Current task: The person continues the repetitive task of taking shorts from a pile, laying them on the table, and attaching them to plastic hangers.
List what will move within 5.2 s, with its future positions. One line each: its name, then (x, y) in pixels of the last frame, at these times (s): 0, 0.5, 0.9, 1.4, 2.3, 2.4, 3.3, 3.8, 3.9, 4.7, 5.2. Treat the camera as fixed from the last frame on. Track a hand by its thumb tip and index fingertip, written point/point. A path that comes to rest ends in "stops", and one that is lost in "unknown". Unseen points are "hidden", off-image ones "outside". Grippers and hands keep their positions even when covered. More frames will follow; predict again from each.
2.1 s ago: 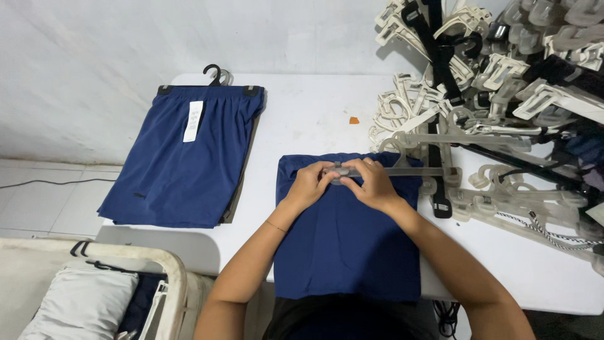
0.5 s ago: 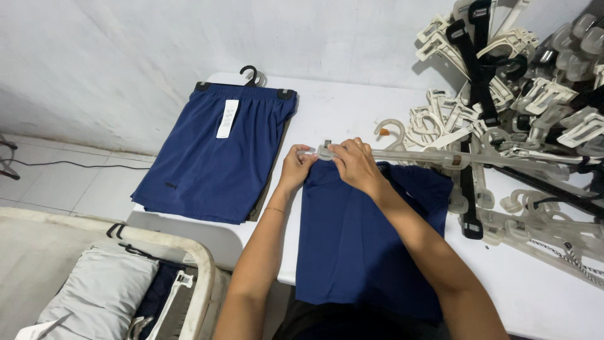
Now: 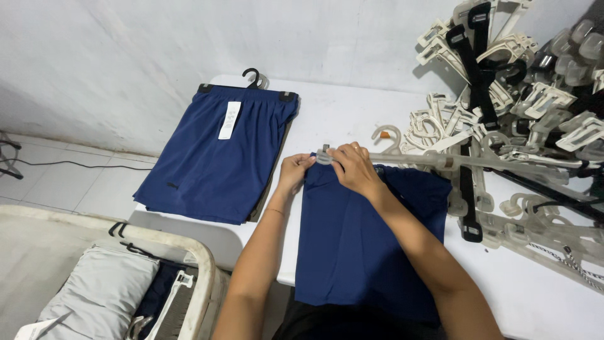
left hand: (316, 157)/(315, 156) (319, 160)/(313, 156) (321, 161)/(315, 160) (323, 162)/(319, 154) (327, 164)/(311, 157) (327, 163)/(310, 157) (328, 161)/(327, 152) (330, 162)/(327, 159) (330, 164)/(326, 163) (332, 155)/(331, 153) (331, 156)/(330, 155)
right hand: (333, 164)/(330, 156) (330, 158)/(325, 151) (328, 160)/(323, 149) (337, 160)/(334, 149) (334, 159)/(340, 140) (334, 159)/(341, 139) (339, 161)/(344, 142) (337, 166)/(340, 152) (335, 166)/(341, 153) (337, 167)/(340, 156) (338, 171)/(335, 142)

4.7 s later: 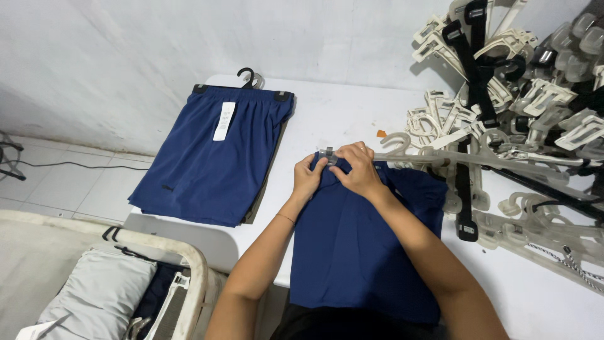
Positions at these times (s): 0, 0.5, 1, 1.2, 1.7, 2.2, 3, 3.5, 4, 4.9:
blue shorts: (364, 239) (365, 237) (366, 239) (364, 239) (362, 235) (380, 238) stops
translucent plastic clip hanger: (392, 158) (392, 158) (393, 155) (390, 157) (377, 153) (382, 158) (385, 159) (386, 159) stops
left hand: (328, 156)/(326, 154) (327, 156)/(325, 155) (325, 157)/(326, 160) (323, 153)/(324, 157) (314, 150)/(314, 150) (436, 177)/(440, 157) (435, 181)/(440, 164) (435, 181)/(439, 163) (435, 185)/(440, 165) (439, 186)/(439, 164)
right hand: (332, 168)/(335, 157) (334, 171)/(330, 143) (331, 169)/(329, 152) (331, 169)/(327, 149) (430, 163)/(433, 154) (445, 171)/(449, 156) (445, 178)/(451, 161) (438, 185)/(453, 160) (442, 173)/(451, 161) (439, 189)/(451, 163)

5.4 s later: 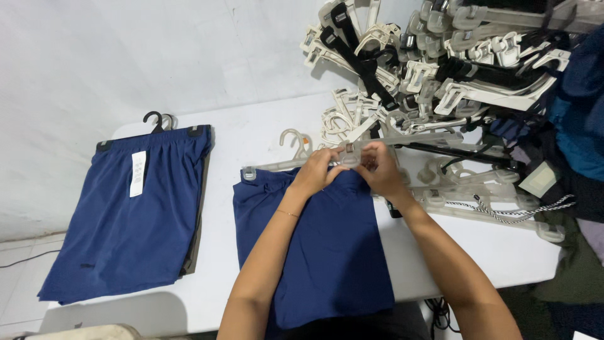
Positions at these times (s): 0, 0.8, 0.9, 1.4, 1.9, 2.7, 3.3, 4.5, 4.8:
left hand: (345, 168)/(337, 160) (331, 158)/(334, 138) (330, 158)/(330, 144) (334, 161)/(333, 149) (335, 169)/(336, 162) (337, 164)/(338, 151) (340, 171)/(343, 156) (320, 178)/(313, 164) (323, 173)/(310, 168)
right hand: (356, 167)/(364, 148) (344, 170)/(345, 165) (346, 165)/(350, 162) (347, 168)/(355, 161) (392, 144)/(399, 140) (342, 178)/(351, 177) (358, 166)/(365, 165) (356, 159)/(369, 143) (356, 160)/(365, 143)

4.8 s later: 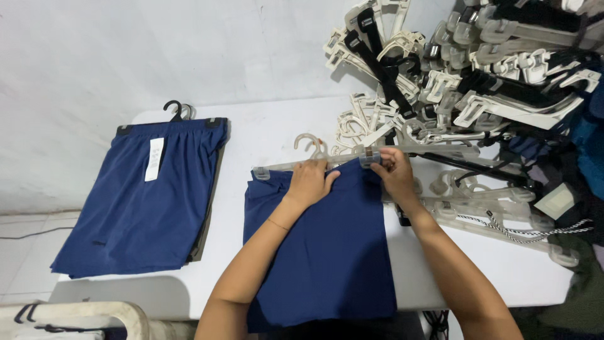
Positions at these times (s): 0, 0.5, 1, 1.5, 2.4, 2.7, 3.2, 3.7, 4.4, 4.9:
blue shorts: (319, 243) (316, 242) (318, 237) (316, 238) (312, 236) (312, 223) (312, 210) (316, 190) (305, 208) (217, 223)
translucent plastic clip hanger: (315, 162) (309, 165) (312, 159) (308, 161) (308, 160) (320, 146) (318, 132) (321, 118) (319, 123) (262, 120)
left hand: (337, 174)/(324, 168) (329, 163)/(322, 163) (354, 160)/(346, 158) (355, 168)/(353, 156) (359, 173)/(354, 160) (362, 196)/(360, 157) (332, 287)/(336, 256) (278, 267)/(261, 256) (261, 275)/(218, 265) (178, 300)/(156, 282)
right hand: (370, 164)/(381, 149) (363, 171)/(371, 148) (367, 169)/(376, 153) (364, 170)/(364, 150) (359, 180)/(364, 154) (374, 159)/(378, 147) (371, 129)/(370, 129) (370, 127)/(372, 119) (367, 132)/(368, 125) (314, 118)/(315, 114)

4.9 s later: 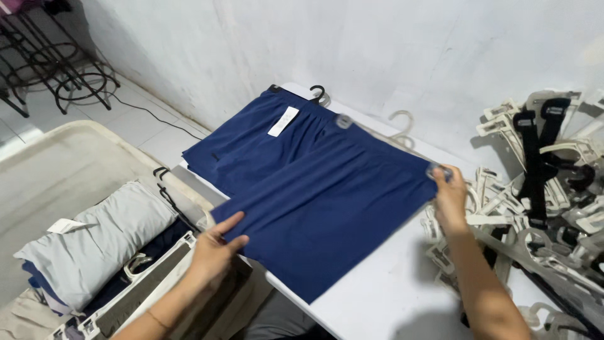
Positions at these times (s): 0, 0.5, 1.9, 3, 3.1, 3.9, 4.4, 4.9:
blue shorts: (321, 203) (263, 136) (273, 120) (342, 155) stops
translucent plastic clip hanger: (391, 144) (327, 103) (310, 93) (326, 103) stops
left hand: (247, 238)/(241, 213) (187, 157)/(180, 134) (264, 174)/(276, 159) (400, 276)/(405, 268) (433, 308)/(441, 302) outside outside outside
right hand: (436, 169)/(440, 166) (362, 124)/(365, 123) (334, 119)/(343, 115) (340, 265)/(337, 252) (360, 284)/(357, 268) outside outside outside

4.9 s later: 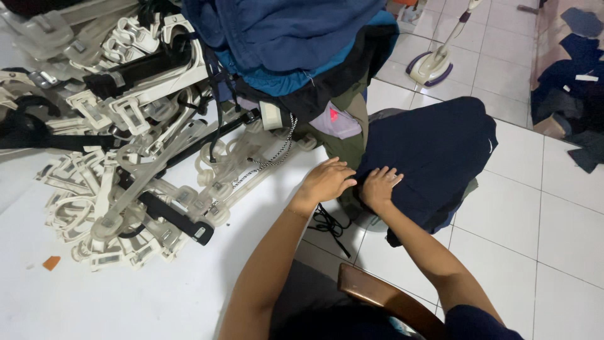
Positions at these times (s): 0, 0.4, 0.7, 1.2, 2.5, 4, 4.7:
dark navy shorts with white logo: (429, 159) (427, 155) (415, 169) (414, 161) outside (138, 326) outside
left hand: (357, 182)/(353, 173) (352, 194)/(362, 168) (357, 196)/(361, 177) (340, 175)/(352, 157) outside outside outside
right hand: (371, 179)/(377, 169) (383, 176)/(382, 169) (356, 195)/(358, 183) (405, 188)/(403, 168) (138, 230)/(134, 222) (245, 311)/(222, 262) (217, 295)/(213, 269)

